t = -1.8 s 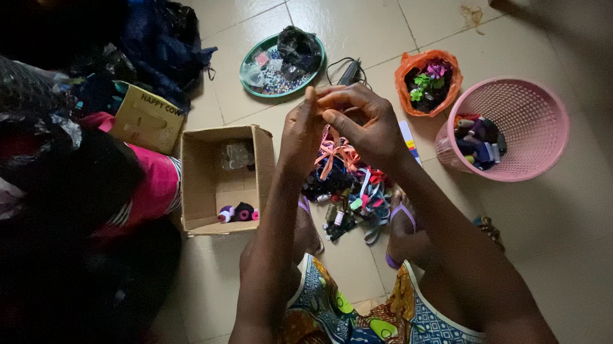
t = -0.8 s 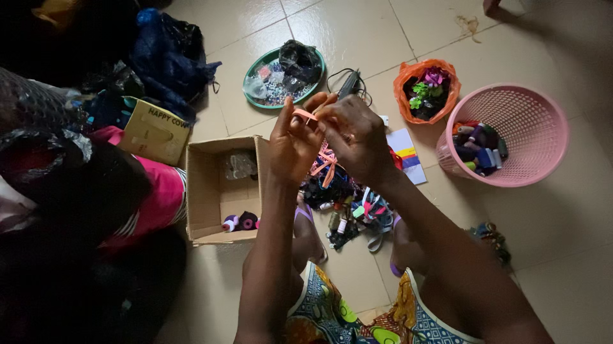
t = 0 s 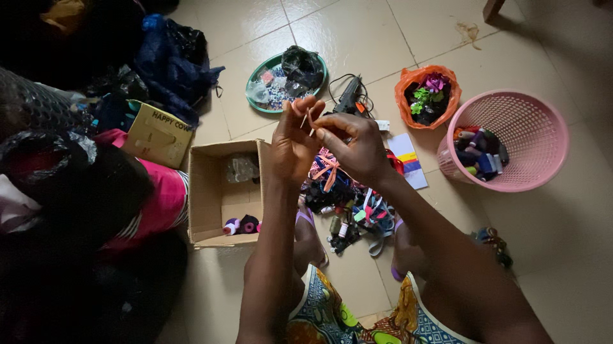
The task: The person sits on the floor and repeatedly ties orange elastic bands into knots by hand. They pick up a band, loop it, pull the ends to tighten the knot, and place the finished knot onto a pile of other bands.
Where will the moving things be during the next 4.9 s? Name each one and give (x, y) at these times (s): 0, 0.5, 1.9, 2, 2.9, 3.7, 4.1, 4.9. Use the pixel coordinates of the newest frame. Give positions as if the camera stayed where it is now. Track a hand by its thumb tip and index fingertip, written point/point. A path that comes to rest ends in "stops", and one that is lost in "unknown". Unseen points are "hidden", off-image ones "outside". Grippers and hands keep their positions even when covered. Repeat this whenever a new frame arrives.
long orange elastic band: (306, 118) (317, 115) (322, 112) (319, 111) (326, 113) (331, 119) (333, 120) (300, 125)
left hand: (282, 107)/(302, 104) (313, 115)/(317, 99) (309, 111)/(326, 105) (308, 111)/(327, 105) (327, 112)/(335, 104) (329, 112)/(344, 121) (338, 134)/(342, 127) (282, 110)/(299, 128)
right hand: (321, 132)/(317, 124) (330, 121)/(320, 118) (336, 113)/(329, 103) (330, 117)/(323, 105) (336, 120)/(328, 110) (341, 122)/(334, 117) (335, 120)/(327, 116) (316, 131)/(313, 124)

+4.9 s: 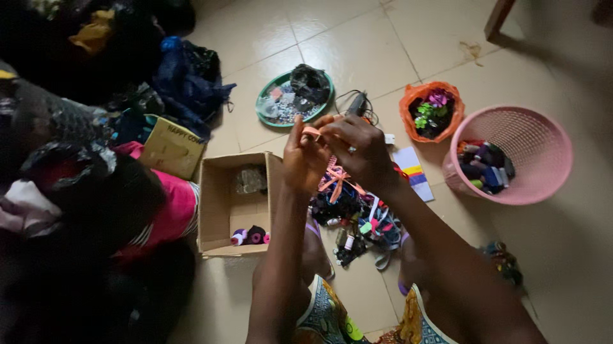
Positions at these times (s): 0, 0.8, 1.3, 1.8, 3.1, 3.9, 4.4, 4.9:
long orange elastic band: (312, 132) (311, 125) (330, 118) (358, 108) (321, 138) stops
left hand: (294, 118)/(311, 135) (291, 118)/(311, 121) (325, 129)/(336, 117) (337, 140)/(344, 143) (301, 119)/(326, 119) (301, 116)/(334, 120) (301, 116)/(336, 121) (306, 119)/(329, 121)
right hand: (327, 138)/(325, 131) (321, 149)/(319, 141) (343, 126)/(333, 123) (376, 97)/(361, 88) (335, 138)/(326, 125) stops

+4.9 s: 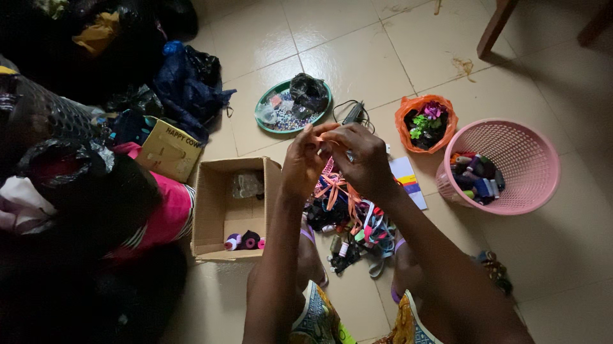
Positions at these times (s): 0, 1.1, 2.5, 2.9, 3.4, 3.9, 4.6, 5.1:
long orange elastic band: (318, 140) (309, 133) (362, 109) (354, 101) (320, 151) (328, 158) (334, 170) (317, 136)
left hand: (304, 125)/(326, 128) (289, 123)/(302, 143) (326, 138)/(338, 143) (204, 128)/(218, 143) (278, 126)/(298, 125) (304, 121)/(331, 119) (311, 130)/(335, 123) (297, 123)/(329, 123)
right hand: (330, 145)/(326, 135) (323, 147)/(317, 137) (398, 93)/(382, 87) (486, 77)/(474, 67) (343, 131)/(345, 140) (325, 145)/(319, 127) (326, 143)/(321, 134) (328, 143)/(329, 134)

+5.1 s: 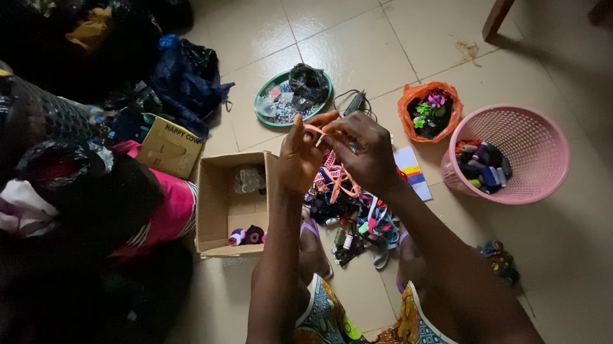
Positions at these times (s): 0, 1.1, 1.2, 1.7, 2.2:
long orange elastic band: (316, 131) (311, 123) (315, 123) (337, 129) (357, 87)
left hand: (294, 118)/(328, 117) (303, 121)/(310, 106) (307, 122)/(315, 109) (339, 139)/(340, 134) (271, 134)/(293, 137)
right hand: (327, 138)/(328, 129) (323, 143)/(315, 133) (324, 139)/(314, 131) (346, 118)/(332, 120) (420, 71)/(417, 59)

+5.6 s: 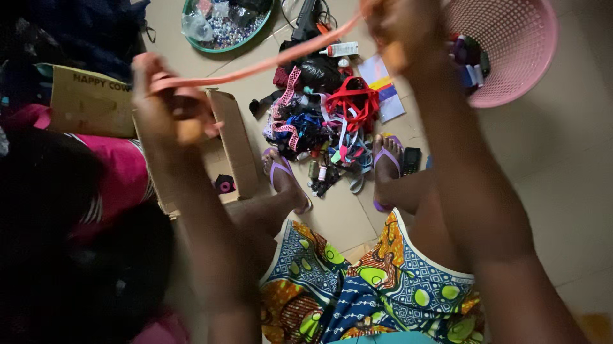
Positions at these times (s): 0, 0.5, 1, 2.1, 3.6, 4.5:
long orange elastic band: (273, 62) (295, 85) (282, 64) (229, 47) (241, 33) (279, 10)
left hand: (139, 60)/(170, 65) (268, 50)/(279, 66) (231, 40)/(253, 66) (199, 36)/(245, 27) (234, 33)/(240, 11) (277, 47)/(284, 57)
right hand: outside outside/(301, 7) (308, 67)/(291, 51) (251, 52)/(245, 38) (257, 46)/(245, 44) outside

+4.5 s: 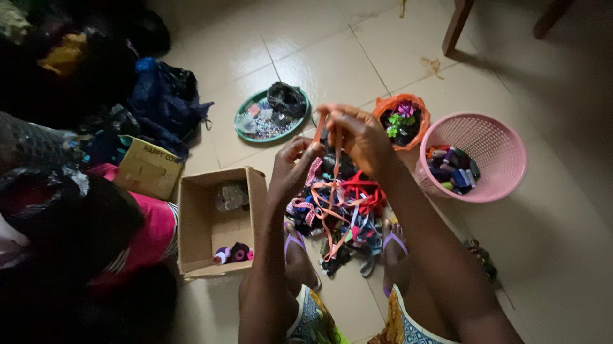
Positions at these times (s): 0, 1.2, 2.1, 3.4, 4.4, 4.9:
long orange elastic band: (323, 124) (301, 157) (316, 166) (284, 142) (306, 134) (337, 122)
left hand: (317, 146)/(320, 153) (290, 145)/(312, 142) (287, 137)/(304, 151) (263, 132)/(279, 153) (304, 141)/(310, 135) (327, 152)/(327, 152)
right hand: (340, 113)/(323, 110) (303, 158)/(302, 141) (309, 150)/(305, 145) (301, 154)/(298, 144) (320, 135)/(310, 140) (360, 99)/(343, 99)

